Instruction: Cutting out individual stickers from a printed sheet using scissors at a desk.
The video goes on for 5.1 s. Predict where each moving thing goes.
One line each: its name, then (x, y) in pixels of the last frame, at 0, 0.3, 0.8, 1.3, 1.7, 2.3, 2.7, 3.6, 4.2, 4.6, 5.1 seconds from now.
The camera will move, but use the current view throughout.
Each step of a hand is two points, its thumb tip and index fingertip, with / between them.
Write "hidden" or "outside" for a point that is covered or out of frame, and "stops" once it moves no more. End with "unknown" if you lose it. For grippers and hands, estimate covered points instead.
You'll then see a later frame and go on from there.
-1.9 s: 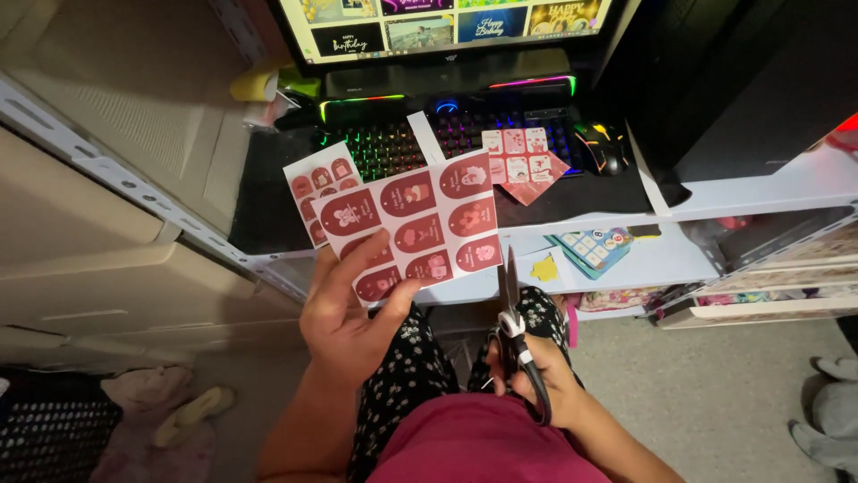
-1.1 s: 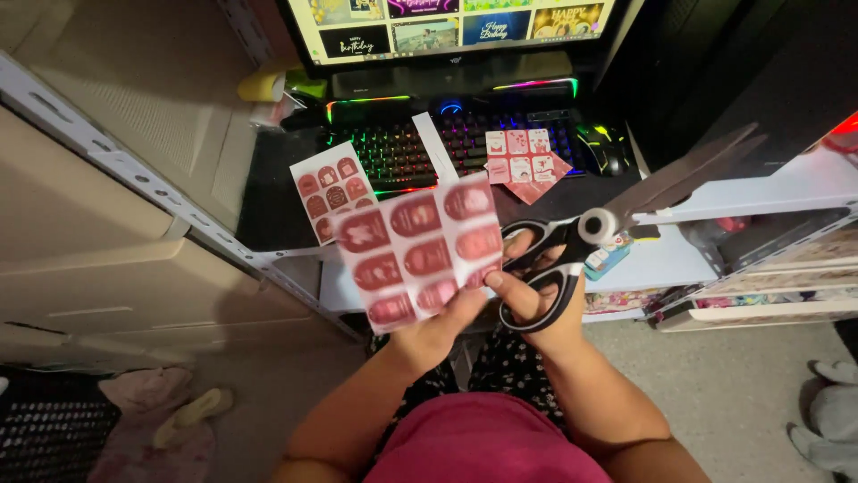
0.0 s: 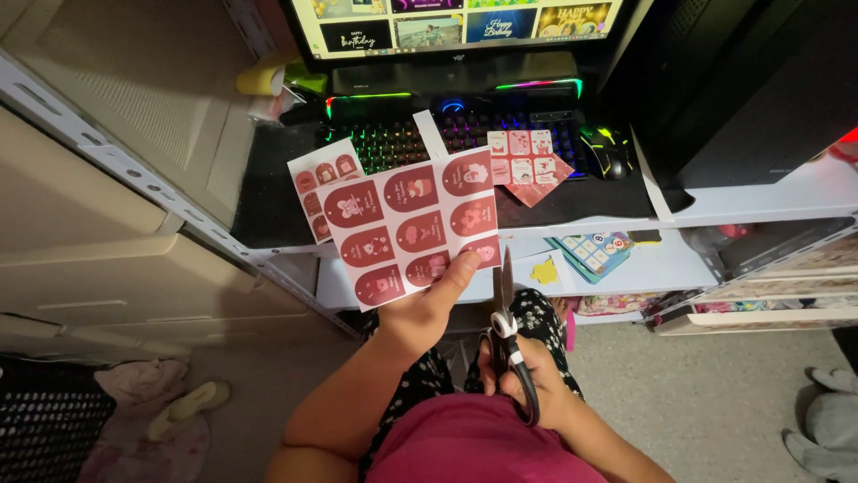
sheet of large red arch-shaped stickers: (416, 229) (414, 231) (413, 232) (414, 234) (414, 234) (415, 236) (414, 237) (415, 238) (482, 250) (479, 224) (446, 222)
black and white scissors: (504, 326) (502, 325) (501, 325) (502, 327) (502, 327) (502, 327) (500, 328) (500, 332) (634, 237) (628, 234) (553, 260)
left hand: (478, 264)/(455, 226) (477, 262)/(455, 233) (477, 261)/(458, 242) (480, 261)/(462, 241) (480, 262)/(460, 239) (480, 265)/(451, 235) (478, 265)/(457, 237) (479, 266)/(455, 241) (476, 292)/(474, 265) (465, 292)/(468, 247) (492, 257)/(484, 268)
right hand: (507, 380)/(483, 363) (505, 377)/(485, 367) (501, 377)/(485, 364) (502, 379)/(483, 364) (504, 379)/(483, 364) (504, 381)/(485, 368) (503, 382)/(483, 369) (504, 385)/(482, 371) (547, 272)/(559, 257) (526, 258)/(551, 244) (506, 304)/(495, 294)

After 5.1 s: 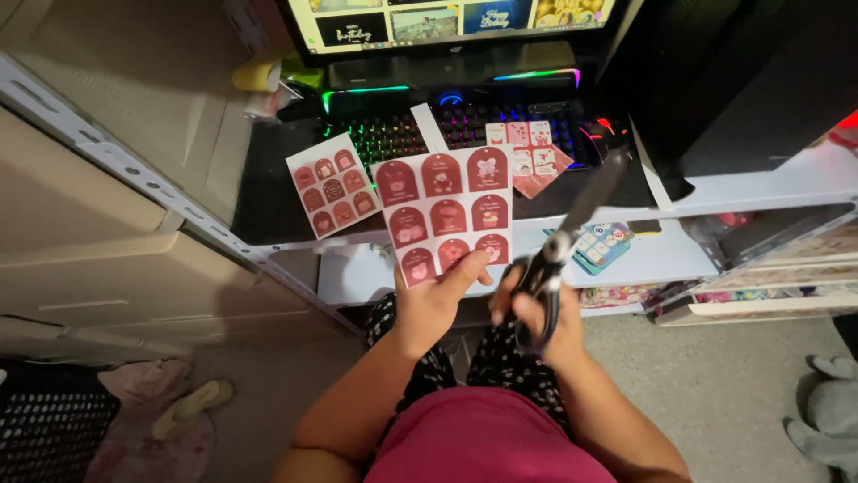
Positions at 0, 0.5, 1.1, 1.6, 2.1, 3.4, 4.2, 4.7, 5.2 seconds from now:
sheet of large red arch-shaped stickers: (446, 216) (440, 204) (439, 206) (439, 207) (441, 207) (450, 213) (459, 237) (461, 237) (464, 243)
black and white scissors: (555, 252) (508, 306) (506, 305) (504, 305) (505, 304) (512, 305) stops
left hand: (493, 251)/(486, 263) (476, 246)/(454, 216) (475, 248)/(455, 220) (476, 248)/(456, 222) (478, 248)/(463, 225) (435, 254)/(416, 226) (457, 284)/(458, 244) (458, 282)/(460, 244) (459, 290)/(464, 251)
right hand: (508, 298)/(497, 288) (510, 358)/(485, 342) (507, 356)/(484, 341) (508, 357)/(487, 347) (506, 357)/(489, 353) (510, 358)/(495, 354) stops

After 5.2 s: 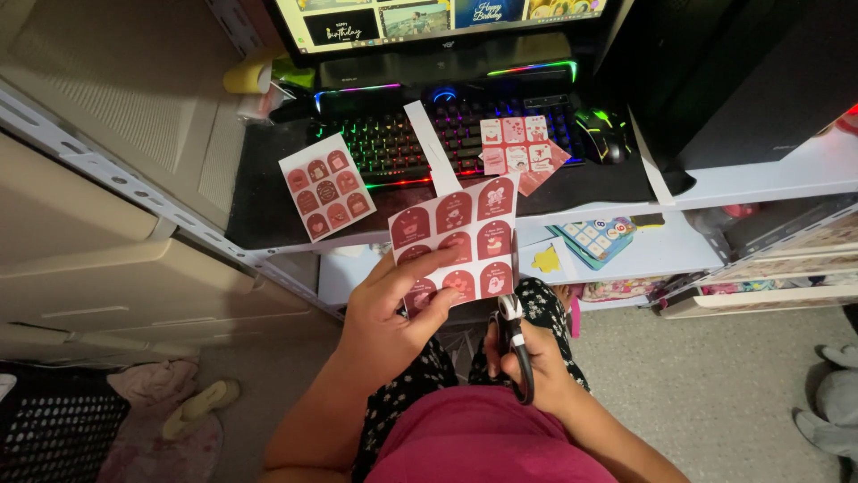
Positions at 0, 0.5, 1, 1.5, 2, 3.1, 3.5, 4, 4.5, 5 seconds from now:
sheet of large red arch-shaped stickers: (454, 246) (453, 247) (455, 255) (465, 263) (461, 261) (466, 271) (464, 270) (470, 282) (446, 259) (452, 265)
black and white scissors: (511, 307) (509, 308) (513, 308) (518, 319) (517, 319) (522, 317) (520, 316) (588, 244) (598, 218) (602, 213)
left hand: (450, 293)/(454, 253) (451, 294)/(452, 255) (454, 303)/(455, 264) (459, 310)/(464, 272) (458, 310)/(462, 270) (462, 316)/(465, 278) (459, 316)/(464, 277) (451, 322)/(437, 240) (411, 270)/(387, 209) (420, 268)/(396, 202)
right hand: (507, 360)/(489, 349) (507, 360)/(489, 352) (505, 358)/(486, 345) (511, 355)/(487, 340) (507, 352)/(490, 345) (513, 348)/(477, 327) (507, 345)/(481, 325) (524, 287)/(533, 271) (508, 281)/(524, 252) (517, 275)/(531, 249)

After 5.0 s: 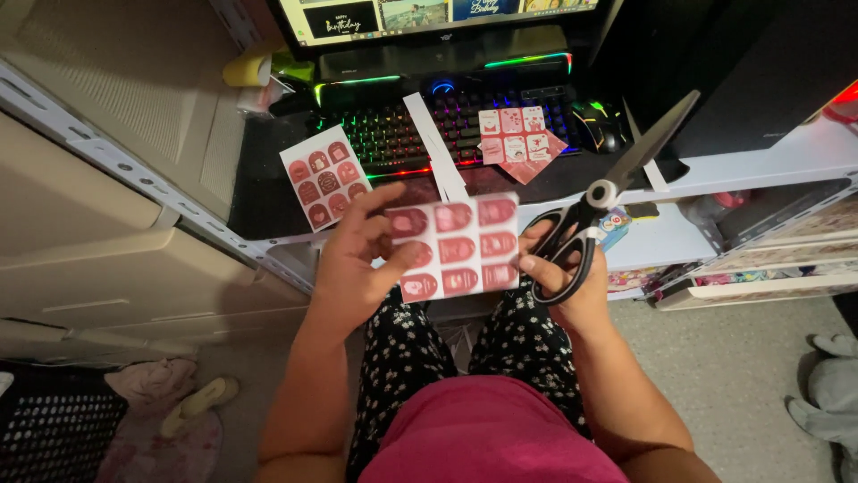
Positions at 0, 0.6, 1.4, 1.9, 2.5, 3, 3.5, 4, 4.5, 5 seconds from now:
sheet of large red arch-shaped stickers: (454, 248) (455, 224) (429, 188) (432, 192) stops
black and white scissors: (601, 196) (587, 212) (508, 288) stops
left hand: (424, 250)/(400, 186) (461, 251)/(439, 214) (438, 230)/(420, 191) (440, 236)/(420, 191) (440, 234)/(419, 193) (444, 238)/(421, 197) stops
right hand: (518, 259)/(531, 233) (472, 243)/(511, 227) (518, 355)/(482, 324) (517, 352)/(484, 325) (511, 355)/(483, 327) (511, 352)/(484, 326) (514, 353)/(484, 327) (513, 350)/(485, 328) (514, 342)/(487, 329) (514, 341)/(490, 333)

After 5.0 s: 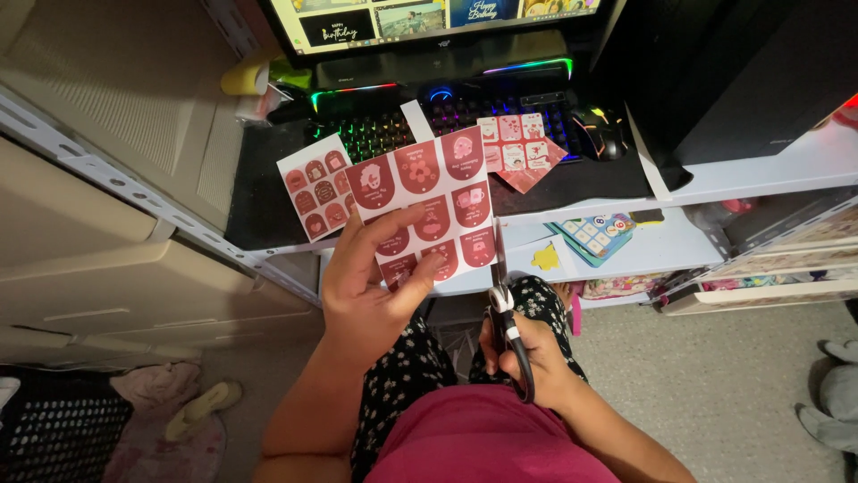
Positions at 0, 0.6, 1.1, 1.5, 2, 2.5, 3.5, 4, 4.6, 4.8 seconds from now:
sheet of large red arch-shaped stickers: (425, 215) (426, 215) (427, 217) (437, 225) (435, 224) (437, 226) (439, 231) (449, 243) stops
left hand: (438, 254)/(414, 215) (439, 255)/(414, 216) (439, 258)/(417, 220) (447, 267)/(426, 225) (445, 265)/(422, 224) (445, 268)/(425, 225) (447, 272)/(426, 228) (452, 283)/(436, 238) stops

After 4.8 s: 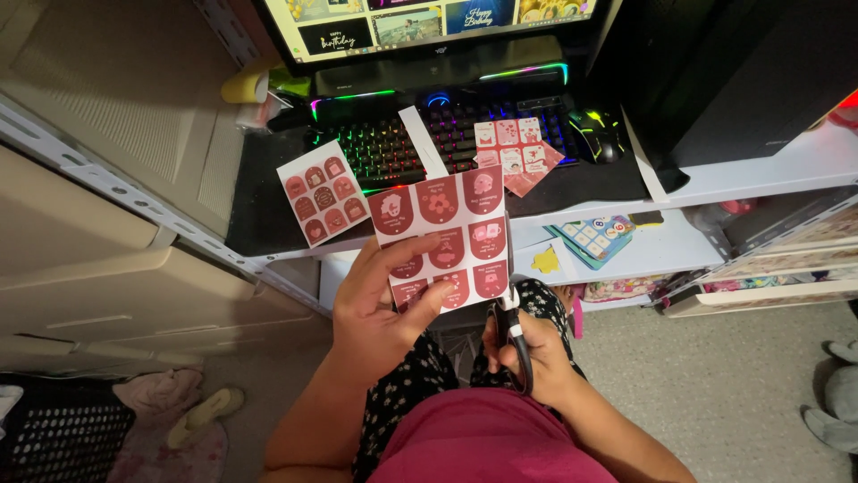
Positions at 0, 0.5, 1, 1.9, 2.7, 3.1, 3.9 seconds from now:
sheet of large red arch-shaped stickers: (444, 244) (450, 254) (450, 255) (457, 263) (453, 262) (456, 269) (456, 222)
black and white scissors: (511, 302) (517, 306) (516, 306) (520, 308) (518, 307) (520, 308) (548, 267)
left hand: (447, 283)/(430, 241) (452, 293)/(439, 250) (451, 294)/(440, 252) (457, 304)/(444, 261) (454, 303)/(442, 260) (456, 307)/(446, 265) (457, 288)/(441, 230)
right hand: (506, 355)/(489, 339) (512, 353)/(488, 335) (507, 351)/(491, 339) (509, 347)/(477, 317) (507, 348)/(478, 325) (508, 344)/(478, 315) (522, 318)/(506, 298)

